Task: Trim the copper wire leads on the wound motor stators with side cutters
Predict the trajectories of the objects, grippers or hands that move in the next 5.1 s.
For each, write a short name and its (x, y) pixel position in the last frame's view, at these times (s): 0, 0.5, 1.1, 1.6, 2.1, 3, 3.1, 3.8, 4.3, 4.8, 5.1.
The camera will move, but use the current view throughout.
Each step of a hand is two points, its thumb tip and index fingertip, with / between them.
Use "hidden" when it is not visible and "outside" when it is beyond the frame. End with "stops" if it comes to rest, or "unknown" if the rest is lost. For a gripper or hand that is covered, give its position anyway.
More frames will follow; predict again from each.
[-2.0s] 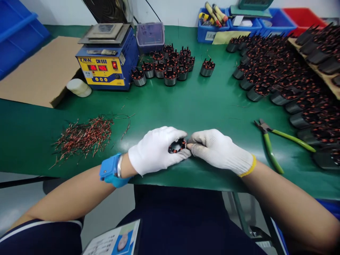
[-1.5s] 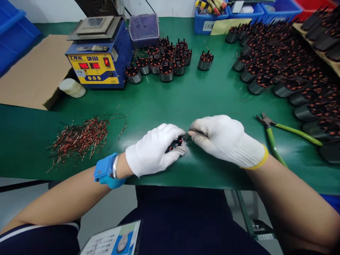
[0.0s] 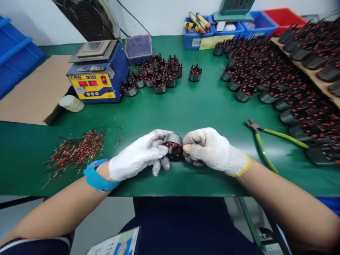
copper-wound motor stator: (173, 147) (168, 161) (167, 170) (166, 152) (164, 155) (167, 148) (166, 148) (167, 148) (152, 154) (184, 133) (275, 106)
green-handled side cutters: (262, 135) (262, 135) (262, 135) (262, 135) (262, 135) (249, 144) (244, 140) (189, 168) (185, 159) (188, 155) (188, 155)
right hand: (182, 149)/(186, 155) (184, 176)/(184, 163) (183, 168)/(188, 173) (181, 157)/(178, 136) (202, 149)/(200, 148) (252, 157)/(260, 146) (248, 149)/(255, 141) (184, 183)/(175, 159) (185, 172)/(183, 150) (182, 142)/(186, 133) (259, 104)/(266, 107)

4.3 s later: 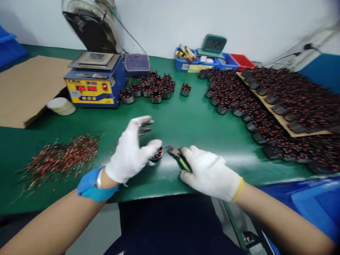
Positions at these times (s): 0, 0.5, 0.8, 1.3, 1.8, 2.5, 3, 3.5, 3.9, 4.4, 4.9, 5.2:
copper-wound motor stator: (156, 153) (182, 135) (245, 118) (242, 120) hidden hidden hidden hidden hidden hidden hidden hidden
copper-wound motor stator: (185, 90) (185, 90) (185, 90) (185, 90) (185, 90) (180, 95) (159, 130) (148, 121) (138, 116) (145, 123) (161, 141) (168, 151)
green-handled side cutters: (182, 159) (184, 156) (184, 156) (184, 156) (184, 156) (184, 156) (184, 156) (240, 146) (246, 143) stops
left hand: (160, 141)/(151, 120) (154, 122)/(146, 114) (162, 129)/(153, 118) (165, 134)/(157, 121) (168, 136)/(161, 124) (158, 128)/(152, 117) (169, 139)/(154, 117) (162, 126)/(145, 108) (155, 121)/(138, 104) (162, 130)/(145, 109) (172, 151)/(163, 126) (172, 163)/(168, 124)
right hand: (183, 169)/(180, 152) (181, 143)/(182, 136) (235, 116)/(239, 118) (236, 117)/(242, 118) (199, 124)/(207, 112) (176, 99)/(180, 96) (185, 172)/(179, 155) (236, 151)/(240, 143) (157, 160)/(167, 132) (195, 144)/(210, 127) (189, 127)/(182, 120) (188, 151)/(182, 143)

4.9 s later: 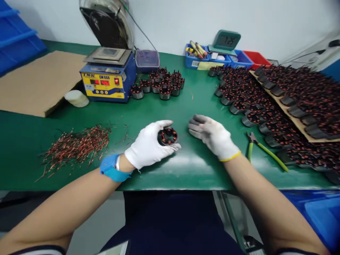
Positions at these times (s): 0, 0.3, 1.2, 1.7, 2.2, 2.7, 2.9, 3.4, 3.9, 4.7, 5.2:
copper-wound motor stator: (168, 137) (174, 147) (173, 146) (174, 142) (177, 142) (175, 143) (176, 143) (175, 142) (172, 143) (174, 145) (177, 146)
left hand: (179, 146)/(170, 122) (178, 158)/(175, 121) (178, 152)/(176, 126) (175, 153)/(187, 141) (191, 155)/(173, 121) (185, 150)/(172, 116) (184, 152)/(171, 115) (181, 153)/(171, 112) (178, 154)/(176, 118) (180, 151)/(182, 140) (177, 147)/(179, 145)
right hand: (197, 124)/(190, 117) (195, 148)/(188, 140) (191, 127)/(190, 131) (192, 134)/(195, 141) (188, 137)/(195, 147) (184, 137)/(182, 136) (188, 131)/(188, 132) (179, 133)/(179, 135) (185, 147)/(189, 119) (195, 145)/(193, 147) (186, 134)/(184, 128)

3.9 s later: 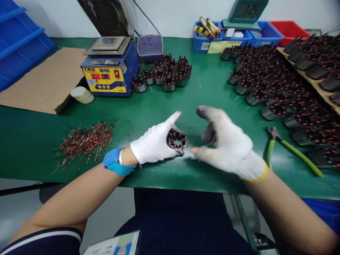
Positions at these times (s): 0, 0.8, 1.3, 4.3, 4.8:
copper-wound motor stator: (177, 140) (178, 143) (182, 143) (153, 122) (139, 115)
left hand: (183, 152)/(181, 112) (185, 149)/(188, 137) (183, 144)/(185, 142) (172, 132)/(151, 96) (167, 124)/(138, 92)
right hand: (191, 145)/(196, 113) (202, 143)/(201, 145) (192, 130)/(190, 123) (199, 164)/(211, 130) (141, 142)/(139, 124)

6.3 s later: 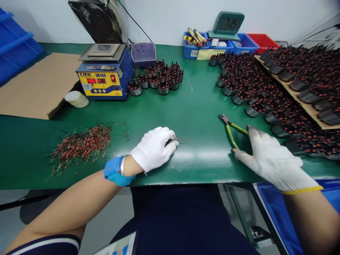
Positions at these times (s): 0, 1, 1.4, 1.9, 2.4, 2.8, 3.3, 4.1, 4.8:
copper-wound motor stator: (170, 142) (171, 140) (171, 141) (172, 142) (172, 141) (163, 144) (211, 138) (296, 128) hidden
green-handled side cutters: (233, 129) (222, 124) (228, 136) (194, 162) (192, 158) (192, 155) (162, 148) (299, 131) (245, 129)
left hand: (176, 142)/(173, 144) (176, 140)/(173, 142) (176, 141)/(173, 142) (176, 140)/(173, 142) (175, 141)/(173, 142) (176, 151)/(168, 132) (137, 101)/(142, 97) (259, 165)/(241, 129) (173, 91)/(165, 89)
right hand: (234, 148)/(247, 127) (228, 131)/(227, 120) (222, 149)/(215, 130) (193, 176)/(185, 162) (191, 174)/(188, 164) (192, 167)/(186, 150) (168, 157)/(163, 141) (276, 131)/(297, 118) (246, 133)/(253, 123)

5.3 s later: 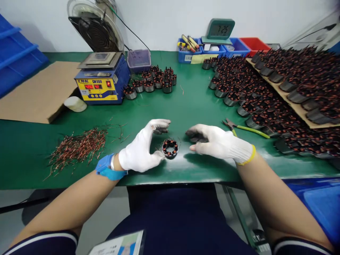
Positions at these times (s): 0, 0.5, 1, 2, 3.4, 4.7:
left hand: (163, 154)/(170, 128) (179, 159)/(178, 131) (172, 158)/(174, 122) (178, 153)/(163, 113) (173, 156)/(171, 130) (173, 146)/(174, 144)
right hand: (189, 147)/(186, 134) (188, 160)/(191, 161) (183, 142)/(185, 144) (180, 139)/(180, 141) (179, 145)/(176, 145) (182, 147)/(177, 135)

